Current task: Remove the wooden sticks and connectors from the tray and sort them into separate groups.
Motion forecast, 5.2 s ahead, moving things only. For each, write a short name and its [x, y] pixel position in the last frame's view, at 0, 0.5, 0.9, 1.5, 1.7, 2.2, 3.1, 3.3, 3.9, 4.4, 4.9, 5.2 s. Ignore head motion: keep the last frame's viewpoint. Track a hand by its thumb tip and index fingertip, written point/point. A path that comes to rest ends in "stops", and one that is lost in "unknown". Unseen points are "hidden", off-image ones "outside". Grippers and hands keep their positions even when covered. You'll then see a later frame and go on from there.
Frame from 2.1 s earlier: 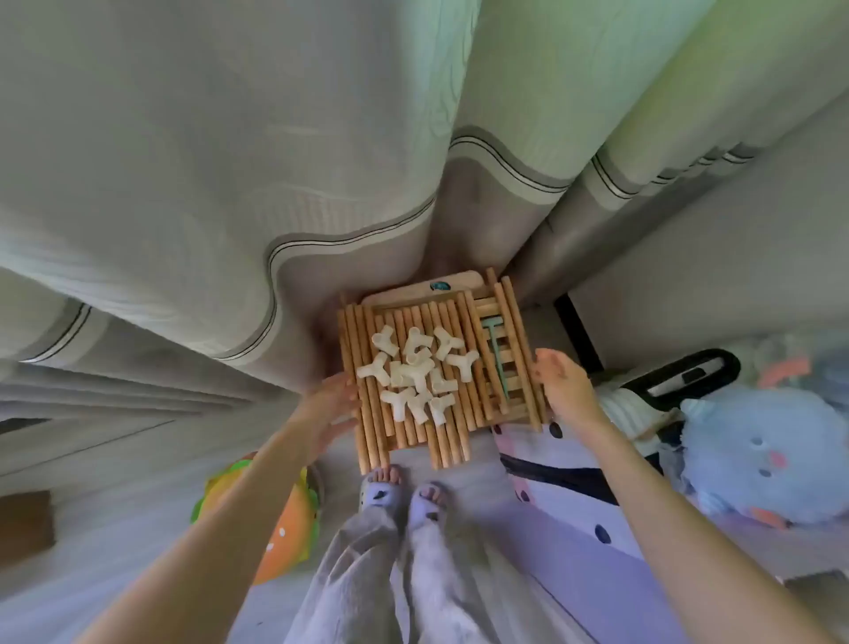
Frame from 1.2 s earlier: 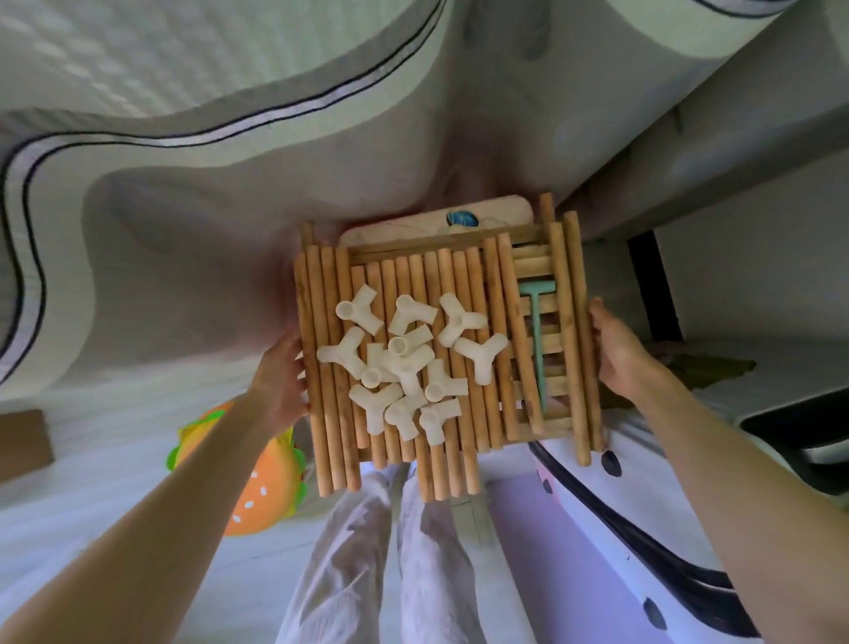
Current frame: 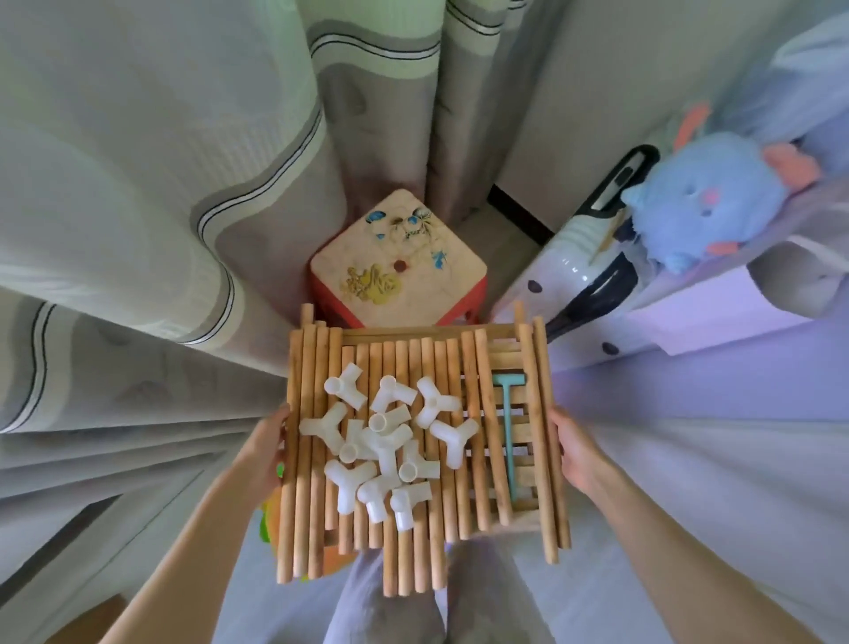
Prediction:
stack of slatted wooden shelf panels: [427, 436] [479, 617] outside outside outside outside stops
bunch of white plastic connectors: [386, 445] [439, 601] outside outside outside [499, 625] [506, 643] [506, 643] [509, 639] [508, 640] [511, 639] [525, 632]
small teal mallet: [508, 422] outside outside outside outside outside stops
bundle of round wooden sticks: [387, 451] [437, 616] outside outside outside [495, 626] stops
left hand: [293, 405]/[309, 420] [372, 510]/[375, 523] [567, 638]/outside [621, 632]/[604, 641] [571, 598]/[557, 603] [537, 599]/[528, 597] [505, 609]/[550, 641] [497, 615]/outside [496, 621]/[516, 633] [498, 626]/[517, 632] [497, 635]/[514, 640] [512, 629]/[530, 632]
right hand: [543, 402]/[522, 413] outside outside outside outside outside outside [479, 632]/outside [494, 631]/outside [489, 636]/outside [498, 637]/outside [514, 631]/[533, 640]

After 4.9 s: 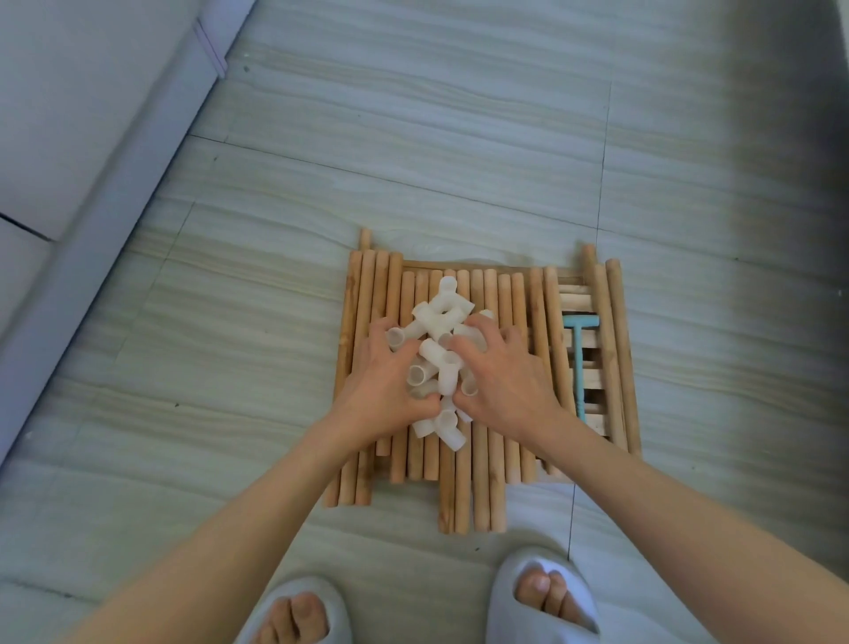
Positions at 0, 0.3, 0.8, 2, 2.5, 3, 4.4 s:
bunch of white plastic connectors: [439, 359] [396, 346] [230, 343] [206, 246] stops
white three-way plastic connector: hidden hidden [426, 306] [426, 313] [413, 332] [457, 318] hidden
white three-way plastic connector: [447, 428] [447, 428] [447, 428] [447, 428] [447, 428] [497, 420] hidden
left hand: [444, 397]/[435, 353] [404, 384]/[389, 338] [225, 335]/[230, 331] [376, 361]/[360, 316] [466, 436]/[473, 373] [489, 425]/[499, 403] [232, 304]/[204, 271]
right hand: [452, 387]/[445, 341] [410, 373]/[405, 322] [232, 351]/[242, 308] [421, 293]/[406, 269] [413, 350]/[399, 304] [456, 325]/[440, 297] [334, 268]/[325, 268]

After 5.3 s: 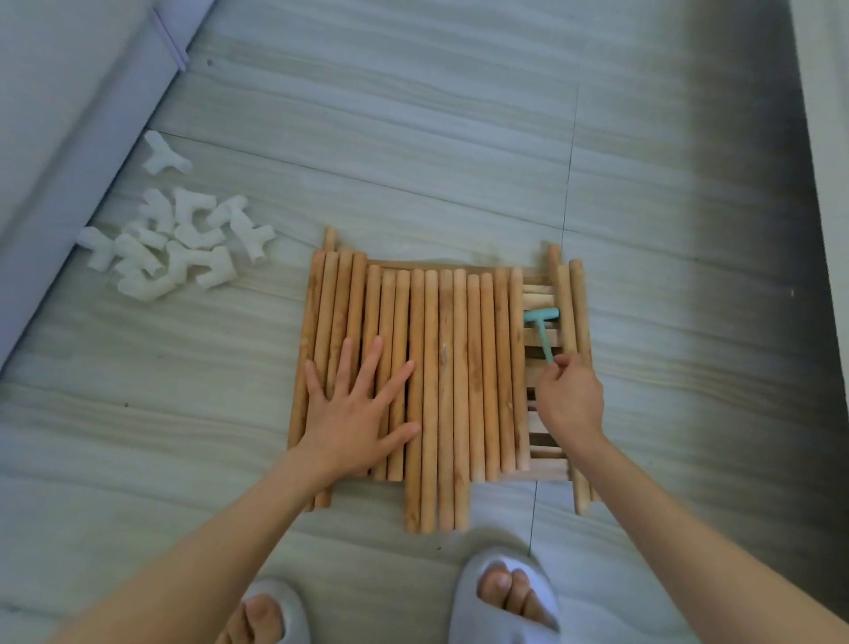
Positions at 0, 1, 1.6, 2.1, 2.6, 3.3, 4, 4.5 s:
small teal mallet: [545, 340] [152, 353] [151, 283] stops
bundle of round wooden sticks: [418, 378] [418, 378] [418, 378] [422, 386] [430, 386] [400, 389] [53, 241] [116, 323]
left hand: [419, 425]/[407, 355] [97, 337]/[92, 330] [154, 328]/[139, 309] [373, 376]/[331, 330] [422, 347]/[364, 314] [427, 347]/[395, 332] [59, 257]/[15, 214] [115, 372]/[98, 304]
right hand: [554, 360]/[549, 359] [300, 346]/[304, 298] [314, 350]/[309, 307] [488, 381]/[506, 347] [449, 360]/[481, 353] [408, 374]/[400, 365] [83, 303]/[92, 293] [102, 388]/[125, 325]

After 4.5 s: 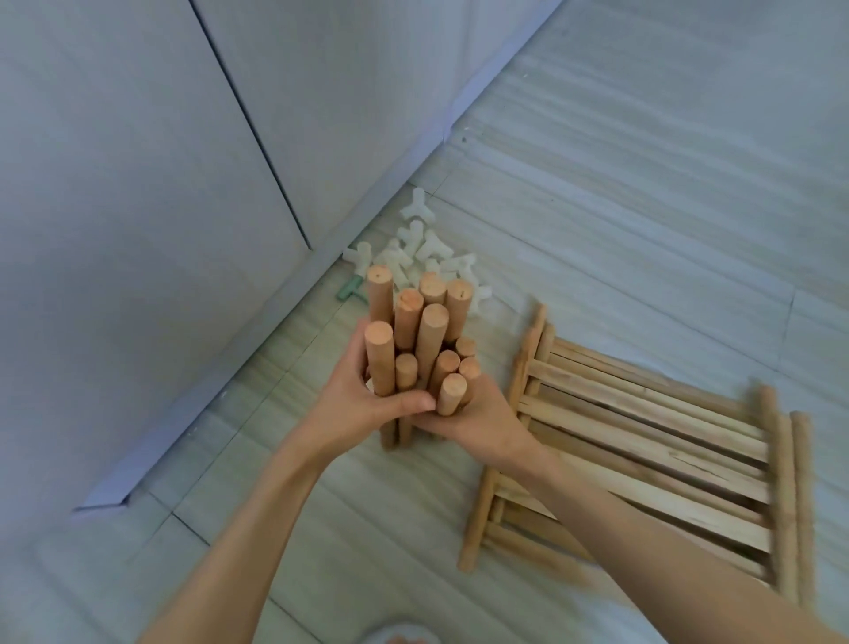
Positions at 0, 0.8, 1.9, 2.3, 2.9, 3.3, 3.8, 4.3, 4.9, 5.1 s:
bundle of round wooden sticks: [418, 356] [395, 361] [338, 393] [335, 393] [321, 395] [319, 390] [319, 382] [327, 361] [358, 331] [370, 331]
left hand: [433, 405]/[412, 337] [428, 335]/[401, 299] [401, 316]/[388, 310] [400, 317]/[386, 310] [384, 314]/[378, 316] [387, 313]/[380, 304] [391, 310]/[388, 293] [393, 283]/[373, 260] [433, 287]/[410, 263] [441, 283]/[418, 262]
right hand: [399, 408]/[410, 355] [372, 398]/[383, 346] [351, 368]/[353, 356] [356, 372]/[357, 354] [351, 372]/[353, 356] [342, 365]/[346, 351] [340, 360]/[346, 351] [387, 343]/[411, 328] [354, 319]/[355, 302] [359, 315]/[364, 290]

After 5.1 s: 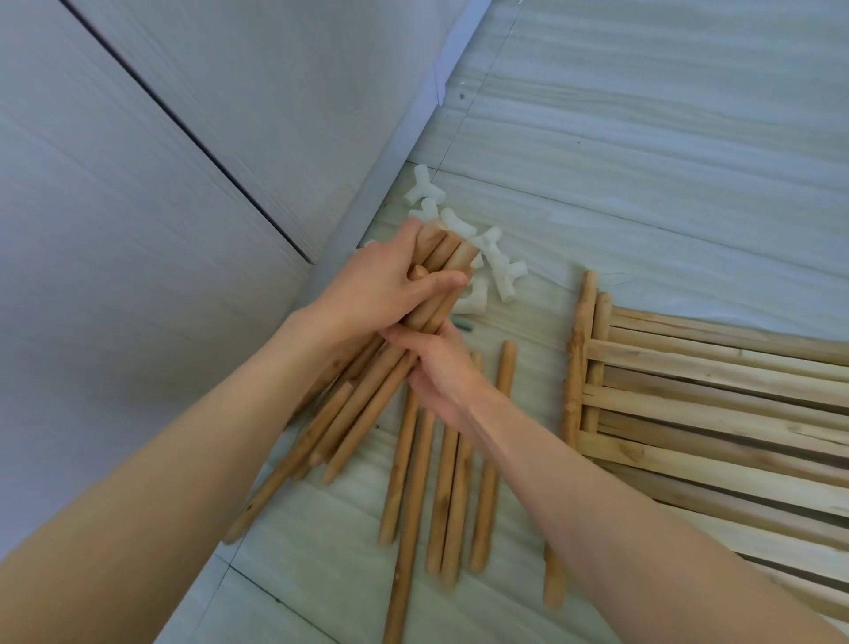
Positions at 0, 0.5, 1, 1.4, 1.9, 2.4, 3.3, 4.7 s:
bundle of round wooden sticks: [391, 348] [436, 255] [551, 233] [550, 298] [631, 296] [694, 412] [528, 481] [500, 505]
left hand: [465, 275]/[432, 254] [456, 123]/[459, 160] [504, 49]/[593, 136] [494, 165]/[570, 193] [507, 270]/[517, 252] [538, 457]/[552, 403] [310, 436]/[323, 388] [393, 405]/[380, 360]
right hand: [376, 330]/[378, 298] [396, 250]/[401, 228] [484, 252]/[498, 205] [486, 310]/[500, 262] [590, 231]/[599, 231] [674, 329]/[676, 340] [497, 395]/[500, 398] [479, 430]/[482, 424]

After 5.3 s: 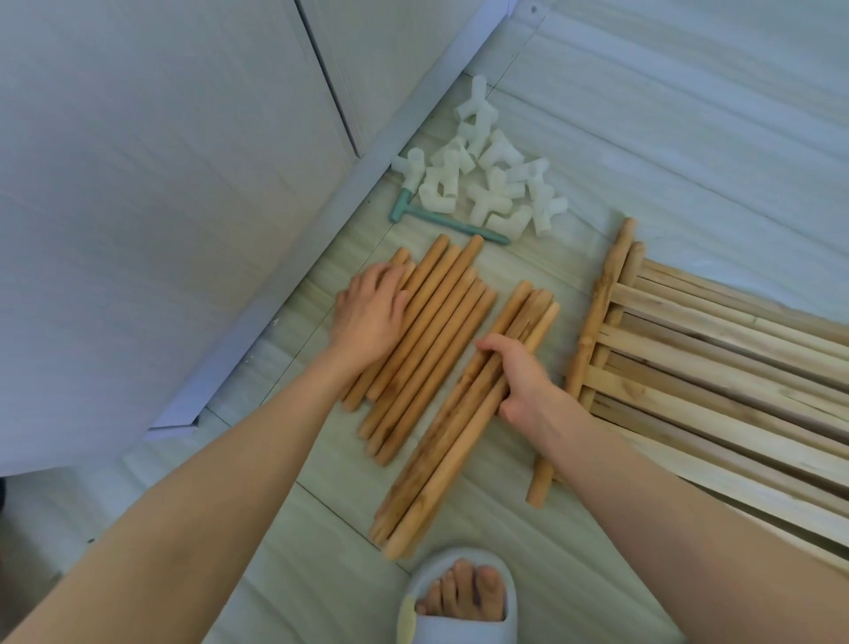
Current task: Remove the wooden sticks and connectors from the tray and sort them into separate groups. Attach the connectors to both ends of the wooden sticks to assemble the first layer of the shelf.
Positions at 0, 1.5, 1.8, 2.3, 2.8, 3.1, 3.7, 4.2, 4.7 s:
stack of slatted wooden shelf panels: [730, 405] [730, 405] [730, 405] [730, 405] [730, 405] [730, 405] [730, 405] [753, 398] [809, 282]
bundle of round wooden sticks: [467, 418] [420, 369] [420, 370] [419, 370] [403, 363] [392, 359] [388, 339] stops
left hand: [402, 288]/[402, 262] [421, 353]/[404, 301] [454, 374]/[449, 324] [442, 372]/[446, 329] [436, 380]/[444, 335] [435, 393]/[446, 350] [530, 433]/[549, 379] [631, 443]/[640, 389] [671, 277]/[667, 212]
right hand: [469, 348]/[470, 347] [477, 360]/[496, 332] [486, 365]/[520, 351] [482, 367]/[522, 357] [481, 376]/[498, 345] [477, 374]/[482, 345] [614, 424]/[610, 378] [686, 496]/[712, 417] [735, 363]/[767, 282]

